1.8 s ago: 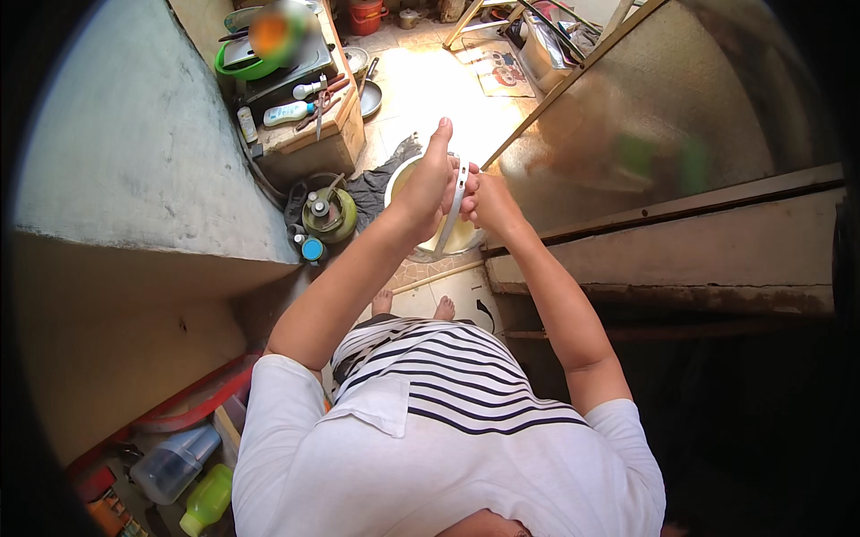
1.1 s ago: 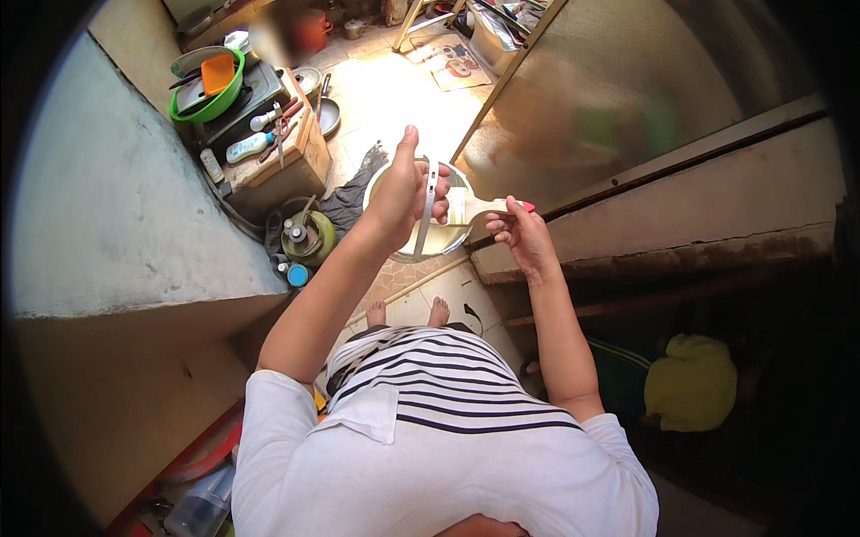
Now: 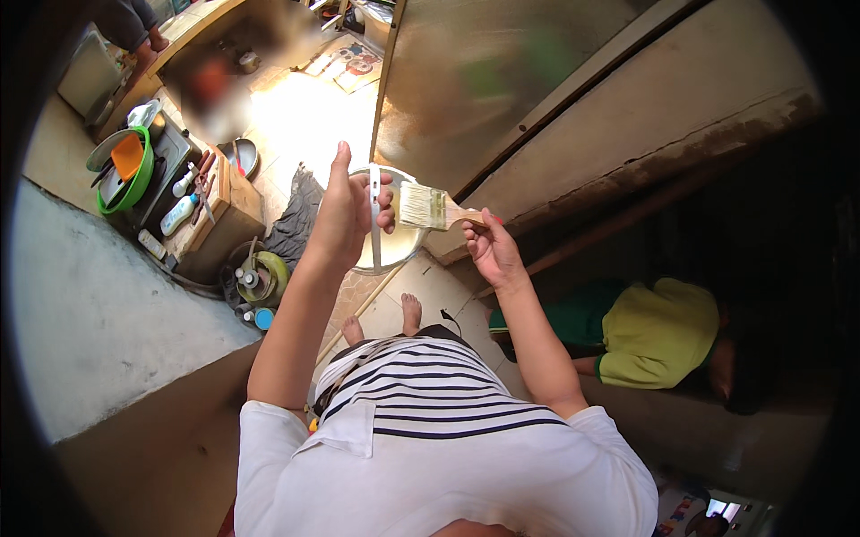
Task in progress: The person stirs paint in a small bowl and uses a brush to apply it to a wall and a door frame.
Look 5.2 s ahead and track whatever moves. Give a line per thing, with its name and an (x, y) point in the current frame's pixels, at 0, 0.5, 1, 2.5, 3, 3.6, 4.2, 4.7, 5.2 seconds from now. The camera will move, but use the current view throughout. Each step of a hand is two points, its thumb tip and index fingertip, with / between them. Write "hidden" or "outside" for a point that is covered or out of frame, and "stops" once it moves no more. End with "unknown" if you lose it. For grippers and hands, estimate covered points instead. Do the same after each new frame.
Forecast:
white paint bucket: (382, 217) (361, 222) (330, 239) (325, 252) (330, 253) (339, 251) (347, 252) stops
wooden paintbrush with red tip: (442, 211) (450, 196) (433, 183) (550, 164) (638, 131) (647, 114) (614, 152) (582, 162) (702, 116)
left hand: (344, 143)/(394, 179) (332, 150)/(384, 181) (288, 179)/(342, 196) (282, 217)/(324, 233) (293, 217)/(330, 235) (305, 215)/(340, 235) (312, 214)/(345, 238) (318, 210)/(351, 234) (324, 211)/(353, 237)
right hand: (488, 211)/(473, 214) (491, 195)/(476, 200) (475, 180)/(459, 186) (572, 174)/(575, 165) (650, 149)/(652, 139) (669, 133)/(671, 122) (631, 157)/(634, 151) (599, 170)/(605, 164) (731, 140)/(731, 125)

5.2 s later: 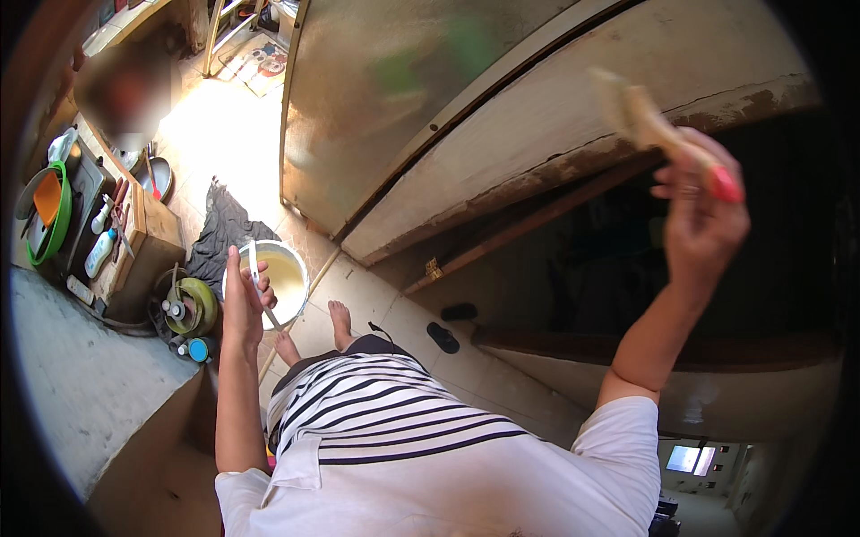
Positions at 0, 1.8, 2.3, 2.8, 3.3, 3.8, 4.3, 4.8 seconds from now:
wooden paintbrush with red tip: (650, 126) hidden (529, 129) (755, 130) (448, 184) (441, 173) (407, 194) (462, 165)
left hand: (233, 247)/(266, 269) (229, 250)/(263, 272) (233, 250)/(267, 272) (235, 250)/(265, 272) (235, 254)/(264, 275) (236, 264)/(265, 282) stops
right hand: (684, 156)/(684, 137) (753, 51)/(770, 56) (516, 165)/(519, 140) (742, 115)/(759, 108) (445, 216)/(445, 197) (443, 190)/(447, 177) (409, 208)/(411, 196) (463, 192)/(470, 174)

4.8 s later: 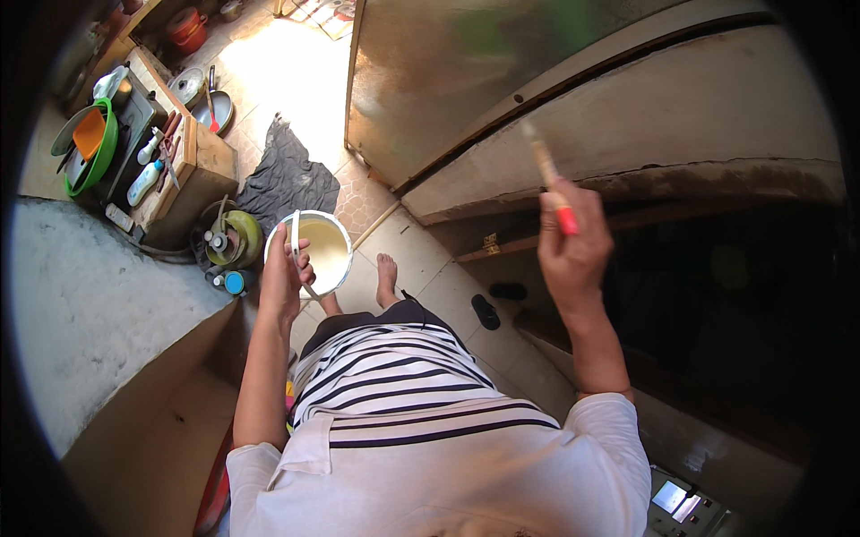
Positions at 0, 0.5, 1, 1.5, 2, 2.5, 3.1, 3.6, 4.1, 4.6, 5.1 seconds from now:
wooden paintbrush with red tip: (547, 168) (659, 158) (461, 194) (484, 176) (485, 161) (463, 169) (457, 206) (438, 200) (455, 182) (453, 181) (442, 199)
right hand: (542, 200)/(554, 182) (650, 204)/(667, 190) (464, 211)/(466, 196) (485, 204)/(490, 186) (487, 181)/(492, 167) (461, 185)/(465, 172) (474, 213)/(472, 210) (438, 207)/(431, 206) (444, 199)/(435, 194) (451, 182)/(445, 182) (437, 203)/(428, 204)

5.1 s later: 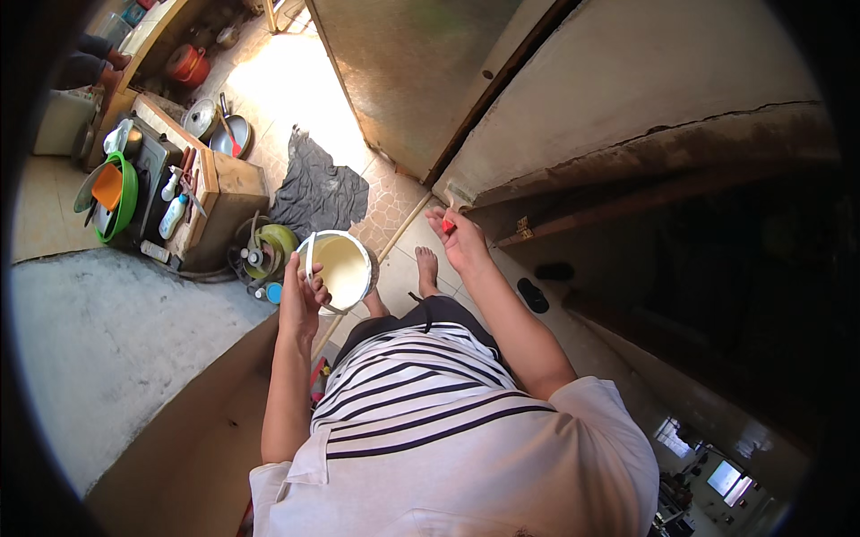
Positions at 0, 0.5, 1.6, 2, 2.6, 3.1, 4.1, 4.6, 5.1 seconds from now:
wooden paintbrush with red tip: (456, 204) (495, 193) (500, 185) (658, 186) (476, 195) (502, 186) (439, 199) (447, 185) (447, 175)
left hand: (293, 253)/(320, 267) (295, 252)/(321, 266) (297, 247)/(322, 262) (298, 247)/(323, 262) (298, 249)/(322, 265) (298, 253)/(322, 267) (308, 278)/(325, 289) stops
right hand: (451, 209)/(443, 211) (477, 220)/(473, 214) (490, 201)/(486, 204) (577, 255)/(598, 211) (456, 220)/(461, 219) (474, 220)/(472, 215) (433, 198)/(425, 207) (434, 197)/(429, 205) (441, 175)/(434, 181)

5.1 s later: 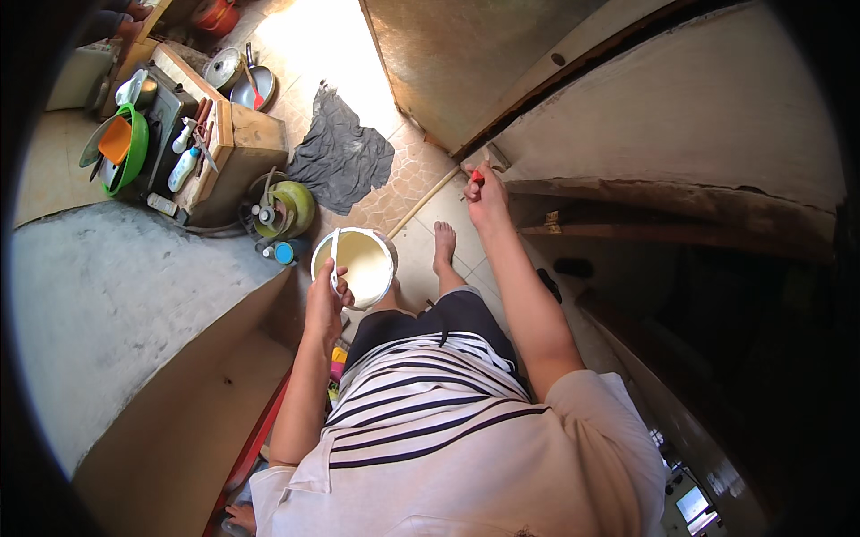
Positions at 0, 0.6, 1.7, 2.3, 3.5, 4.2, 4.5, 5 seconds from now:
wooden paintbrush with red tip: (489, 164) (487, 170) (584, 161) (495, 182) (484, 187) (582, 152) (666, 139) (523, 209)
left hand: (328, 259)/(346, 270) (329, 255)/(346, 266) (331, 240)/(347, 253) (327, 241)/(344, 253) (327, 246)/(343, 259) (323, 251)/(338, 263) (324, 242)/(338, 254) (331, 237)/(340, 247)
right hand: (483, 163)/(474, 169) (477, 172)/(467, 178) (543, 212)/(537, 200) (480, 187)/(476, 194) (476, 194)/(468, 203) (562, 183)/(548, 183) (618, 166)/(609, 162) (514, 225)/(505, 228)

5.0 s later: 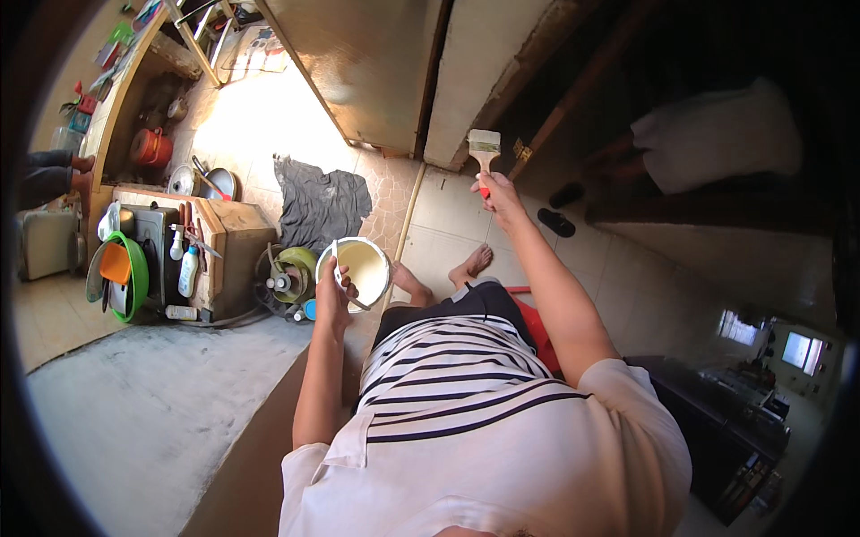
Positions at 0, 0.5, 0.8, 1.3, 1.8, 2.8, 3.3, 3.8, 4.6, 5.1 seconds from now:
white paint bucket: (355, 274) (373, 281) (422, 265) (586, 269) (671, 286) (682, 286) (696, 315) (715, 336) (739, 349) (740, 349)
wooden paintbrush with red tip: (484, 156) (561, 272) (587, 321) (585, 392) (608, 392) (687, 379) (710, 361) (722, 352) (723, 332) (725, 333)
left hand: (331, 256)/(345, 263) (348, 256)/(356, 260) (410, 226)/(412, 239) (606, 237)/(590, 246) (684, 277)/(673, 278) (692, 281)/(682, 282) (705, 308)/(695, 312) (725, 327)/(714, 335) (754, 328)/(743, 340) (756, 329)/(745, 339)
right hand: (483, 172)/(478, 180) (555, 282)/(548, 285) (581, 330)/(574, 331) (573, 401)/(568, 397) (600, 396)/(596, 391) (682, 391)/(678, 386) (710, 375)/(706, 371) (725, 360)/(721, 358) (727, 327)/(723, 329) (730, 329)/(726, 331)

